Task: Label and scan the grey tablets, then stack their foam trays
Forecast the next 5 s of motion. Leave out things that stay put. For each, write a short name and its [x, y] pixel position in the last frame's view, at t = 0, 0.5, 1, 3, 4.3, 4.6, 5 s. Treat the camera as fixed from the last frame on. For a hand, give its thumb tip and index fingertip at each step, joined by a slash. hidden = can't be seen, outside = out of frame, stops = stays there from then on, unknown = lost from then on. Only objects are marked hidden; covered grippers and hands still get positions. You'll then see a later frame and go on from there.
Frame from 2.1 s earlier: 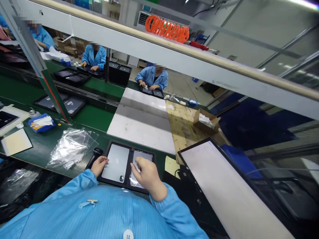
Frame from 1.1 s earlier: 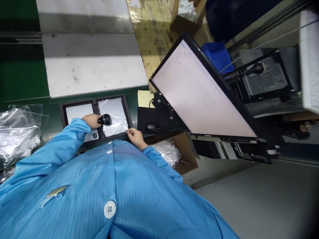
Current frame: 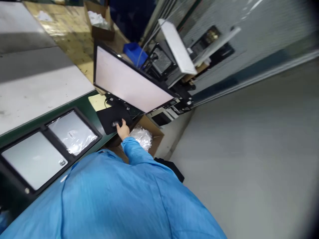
grey tablet: [73, 133] [73, 133] [73, 133] [73, 133] [77, 139] [74, 142] [81, 141]
small white barcode label: [71, 133] [71, 133] [71, 133] [74, 139] [92, 134] hidden hidden
right hand: [117, 124]/[123, 120] [116, 122]/[122, 117] [116, 120]/[122, 119] [75, 141]/[77, 140] [88, 134]/[94, 136] [80, 137]/[83, 137] [100, 134]/[102, 133]

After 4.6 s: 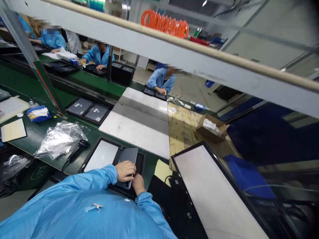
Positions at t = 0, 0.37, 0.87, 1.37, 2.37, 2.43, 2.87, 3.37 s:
black foam tray with two tablets: [116, 161] [116, 161] [120, 162] [134, 130] [135, 127] stops
grey tablet: [127, 166] [129, 171] [134, 168] [144, 134] [145, 131] stops
small white barcode label: hidden hidden hidden hidden [84, 98] [84, 98] [82, 95] [79, 91]
left hand: [134, 179]/[135, 175] [108, 174]/[109, 164] [93, 160]/[87, 162] [114, 126]/[110, 128] [119, 135]/[124, 122] [118, 135]/[123, 123] unknown
right hand: [133, 169]/[133, 171] [144, 186]/[145, 187] [145, 181]/[145, 187] [153, 141]/[153, 147] [122, 137]/[128, 122] [120, 137]/[126, 123] unknown

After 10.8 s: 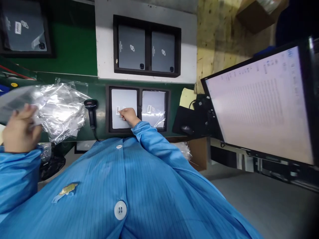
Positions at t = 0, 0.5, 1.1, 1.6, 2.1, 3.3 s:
clear plastic film: hidden [60, 110] [63, 103] [68, 97] [68, 97] hidden
small white barcode label: [118, 110] [118, 109] [119, 108] [119, 108] [142, 110] hidden
right hand: [118, 112]/[120, 114] [118, 111]/[120, 113] [118, 111]/[119, 113] [118, 111]/[119, 113] [140, 112]/[140, 116] [165, 108]/[162, 108]

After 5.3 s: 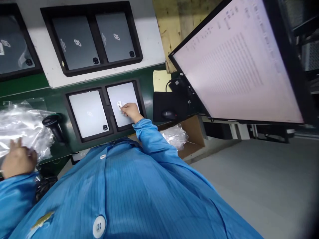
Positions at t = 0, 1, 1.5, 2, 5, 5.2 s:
black foam tray with two tablets: [12, 43] [12, 43] [12, 43] [12, 43] outside outside
grey tablet: [124, 104] [124, 104] [123, 103] [120, 103] [112, 35] [112, 35]
small white barcode label: [120, 106] [129, 106] [151, 108] [130, 108] hidden hidden
right hand: [120, 109]/[123, 110] [129, 110]/[131, 112] [146, 108]/[147, 113] [133, 109]/[136, 109] [123, 117]/[126, 107] [120, 114]/[123, 107]

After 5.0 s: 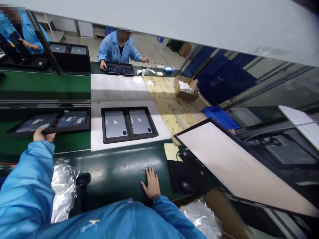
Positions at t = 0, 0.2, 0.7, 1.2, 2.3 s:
black foam tray with two tablets: [55, 121] [50, 118] [130, 167] [134, 184] [132, 175]
left hand: [47, 125]/[44, 127] [44, 127]/[41, 125] [138, 208]/[129, 190] [136, 204]/[136, 205] [90, 186]/[86, 187]
right hand: [143, 182]/[145, 170] [141, 178]/[143, 170] [169, 169]/[164, 166] [168, 180]/[163, 176] [159, 184]/[162, 174]

